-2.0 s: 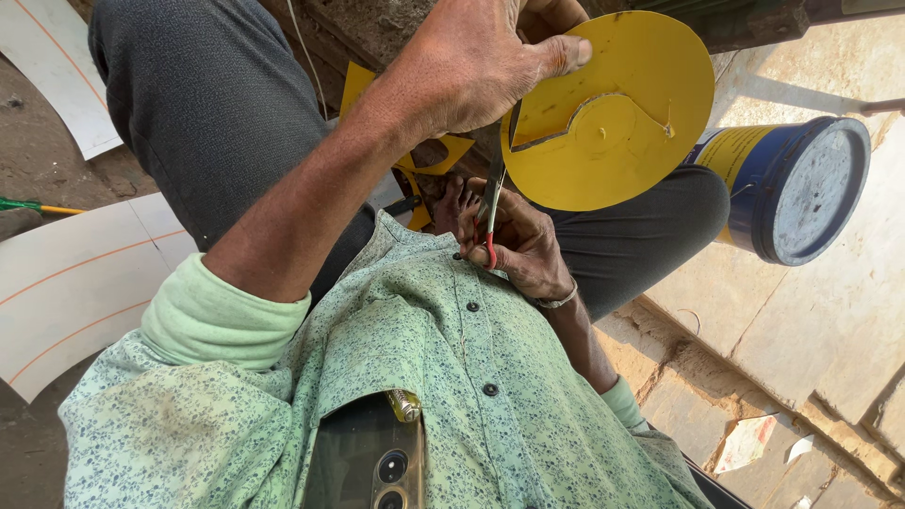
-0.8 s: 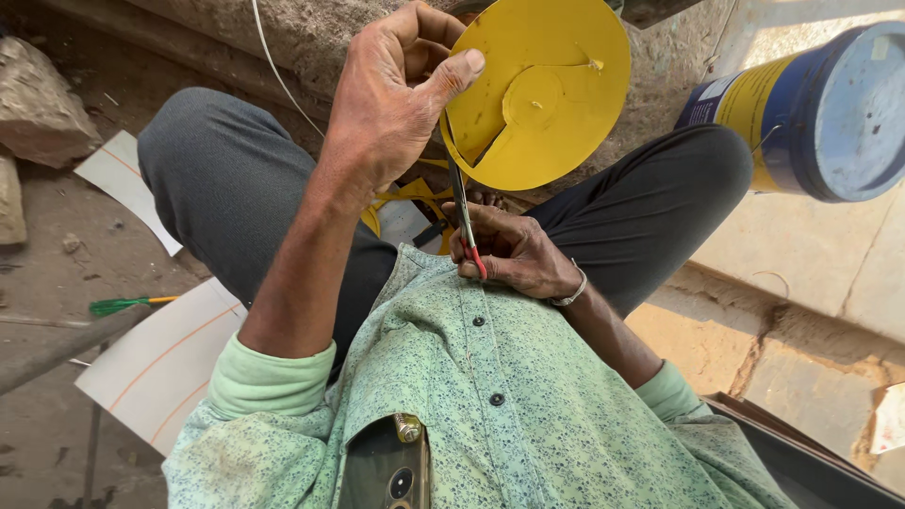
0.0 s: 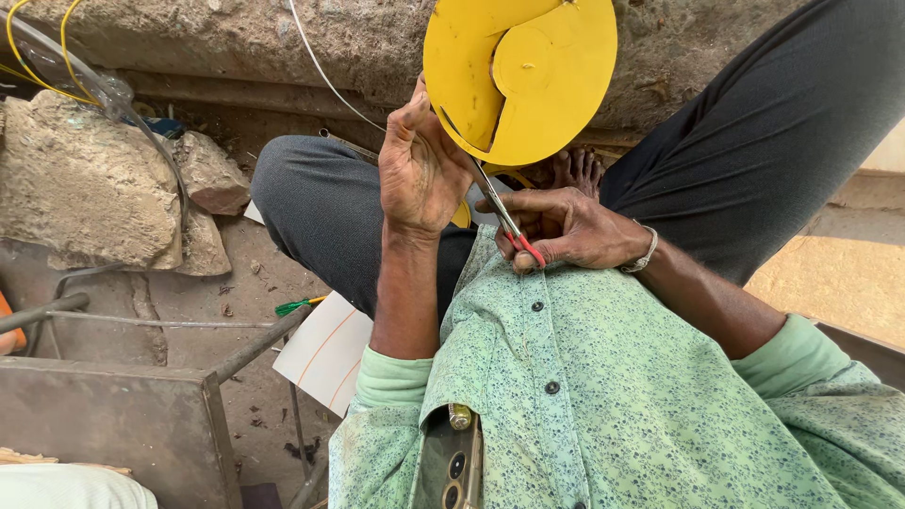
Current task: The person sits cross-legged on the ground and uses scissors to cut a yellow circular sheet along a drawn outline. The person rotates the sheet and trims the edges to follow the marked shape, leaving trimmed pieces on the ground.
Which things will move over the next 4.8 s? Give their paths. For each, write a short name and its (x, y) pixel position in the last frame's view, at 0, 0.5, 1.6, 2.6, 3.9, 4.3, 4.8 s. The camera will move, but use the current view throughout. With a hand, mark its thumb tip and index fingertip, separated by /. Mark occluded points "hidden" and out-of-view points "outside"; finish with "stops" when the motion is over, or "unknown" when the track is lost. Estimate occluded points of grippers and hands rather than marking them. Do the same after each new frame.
yellow circular sheet: (522, 66) (544, 84) (539, 86) (550, 99) (550, 99) (544, 91) (527, 84)
left hand: (410, 103)/(450, 59) (434, 115)/(466, 72) (437, 131)/(468, 84) (447, 141)/(476, 94) (448, 140)/(471, 88) (447, 143)/(472, 90) (432, 137)/(451, 88)
right hand: (518, 271)/(480, 206) (522, 265)/(488, 209) (518, 267)/(486, 203) (517, 268)/(496, 222) (517, 269)/(495, 227) (515, 266)/(485, 205) (515, 275)/(479, 209)

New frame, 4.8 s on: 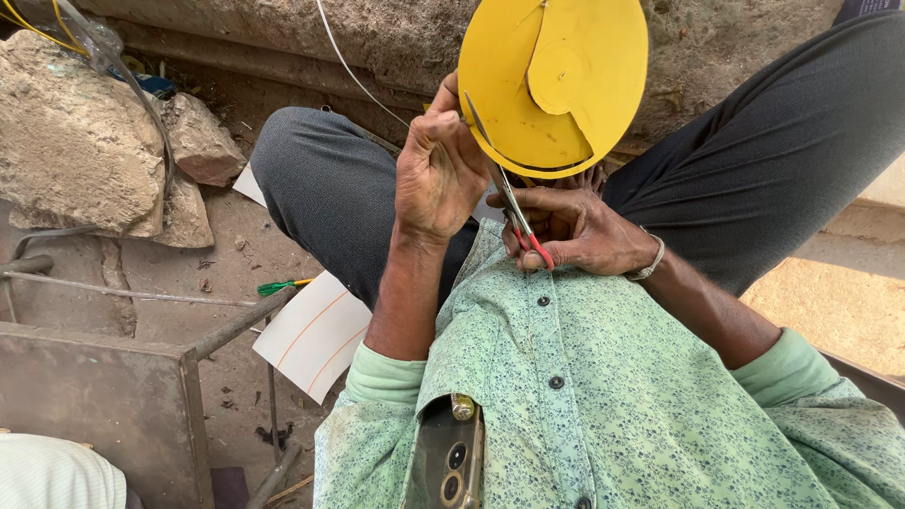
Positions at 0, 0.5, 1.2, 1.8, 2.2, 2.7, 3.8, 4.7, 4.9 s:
yellow circular sheet: (554, 72) (569, 99) (555, 92) (551, 87) (543, 80) (567, 104) (559, 75) (572, 95) (572, 91)
left hand: (452, 121)/(474, 72) (464, 133)/(492, 85) (450, 134)/(481, 81) (443, 122)/(470, 69) (431, 119)/(459, 63) (459, 134)/(487, 90) (455, 136)/(473, 85) (461, 133)/(482, 86) (463, 134)/(478, 84)
right hand: (525, 270)/(491, 200) (525, 267)/(509, 229) (520, 267)/(498, 228) (522, 274)/(486, 208) (522, 277)/(484, 210) (527, 267)/(505, 227) (523, 273)/(489, 206) (520, 268)/(506, 237) (520, 266)/(496, 219)

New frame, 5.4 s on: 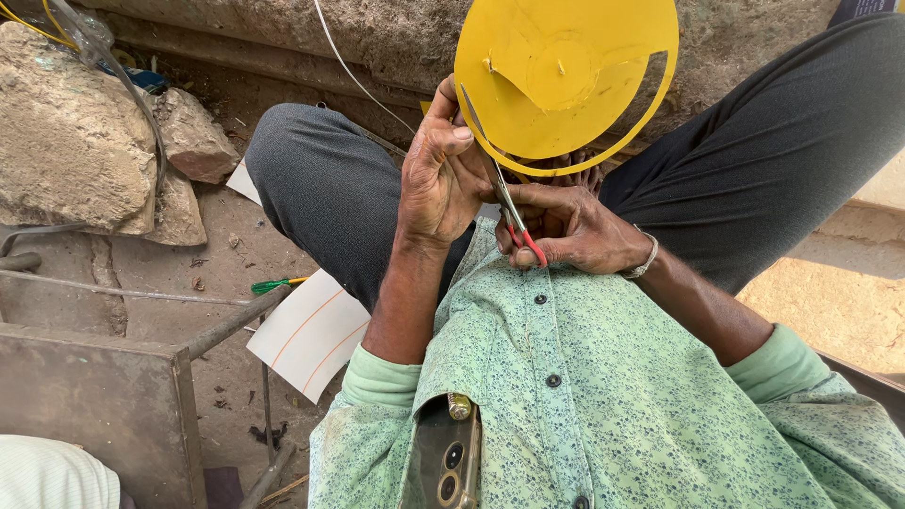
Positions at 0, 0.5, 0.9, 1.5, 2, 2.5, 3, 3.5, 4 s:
yellow circular sheet: (566, 66) (538, 74) (541, 82) (525, 86) (528, 73) (522, 50) (533, 68) (535, 38) (526, 49)
red-handled scissors: (508, 202) (500, 208) (497, 211) (493, 215) (493, 213) (501, 202) (503, 198) (512, 198) (514, 194)
left hand: (462, 136)/(472, 76) (439, 124)/(466, 70) (430, 114)/(457, 61) (477, 101)/(457, 77) (474, 98)/(459, 82) (433, 89)/(464, 62) (453, 84)/(465, 48) (418, 84)/(462, 42) (422, 94)/(461, 37)
right hand: (519, 265)/(488, 194) (518, 273)/(482, 206) (519, 279)/(480, 211) (513, 276)/(479, 222) (512, 272)/(482, 213) (518, 268)/(481, 202) (515, 258)/(481, 194) (532, 257)/(491, 197) (539, 259)/(494, 200)

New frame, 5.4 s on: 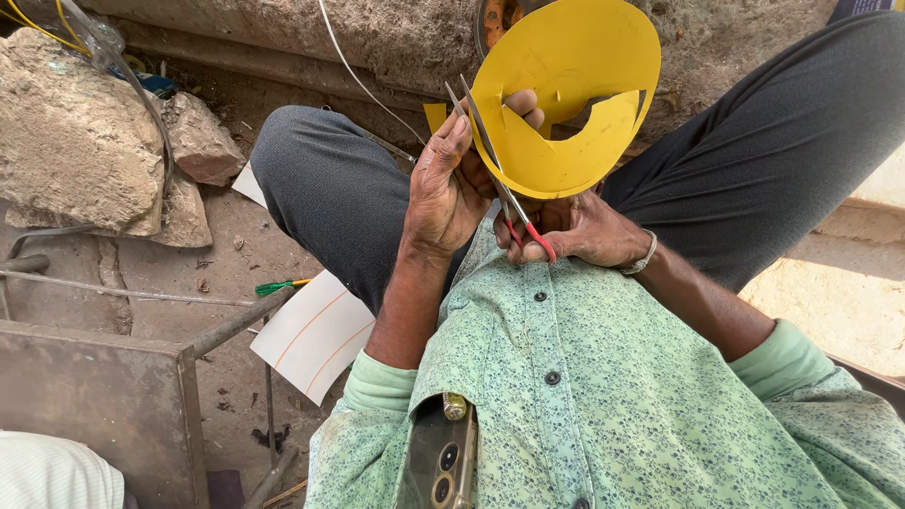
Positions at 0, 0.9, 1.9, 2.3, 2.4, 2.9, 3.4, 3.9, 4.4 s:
yellow circular sheet: (564, 95) (564, 87) (551, 87) (542, 100) (541, 103) (546, 95) (552, 81) (554, 71) (554, 64)
red-handled scissors: (505, 192) (506, 195) (502, 198) (500, 210) (499, 213) (502, 208) (503, 204) stops
left hand: (454, 123)/(493, 85) (459, 130)/(488, 84) (440, 101)/(482, 84) (474, 58)/(477, 43) (492, 47)/(483, 36) (485, 42)/(468, 21) (474, 36)/(455, 30) (460, 26)/(447, 29) (452, 25)/(444, 32)
right hand: (524, 257)/(501, 206) (519, 262)/(495, 220) (513, 261)/(490, 200) (512, 267)/(483, 205) (511, 270)/(481, 206) (512, 270)/(482, 205) (513, 268)/(486, 198) stops

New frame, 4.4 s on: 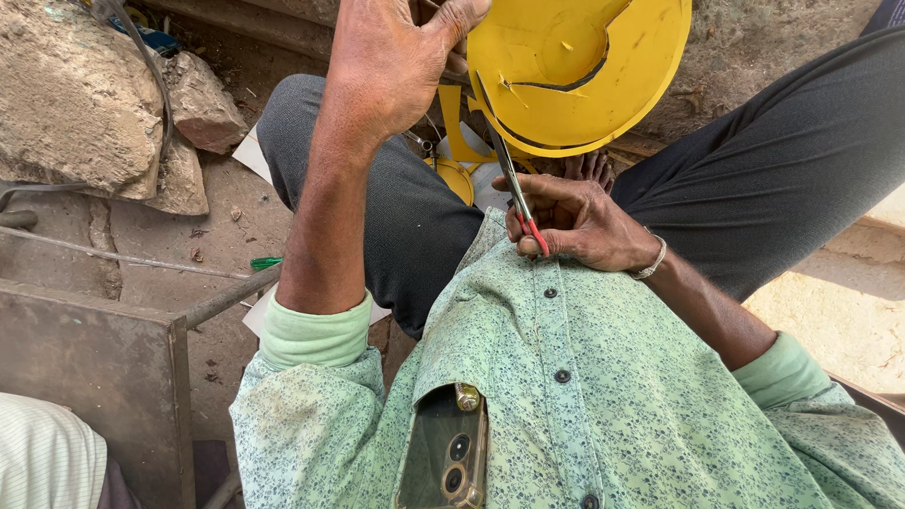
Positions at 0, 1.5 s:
yellow circular sheet: (575, 51) (600, 62)
left hand: (474, 3)/(464, 10) (495, 30)/(494, 14)

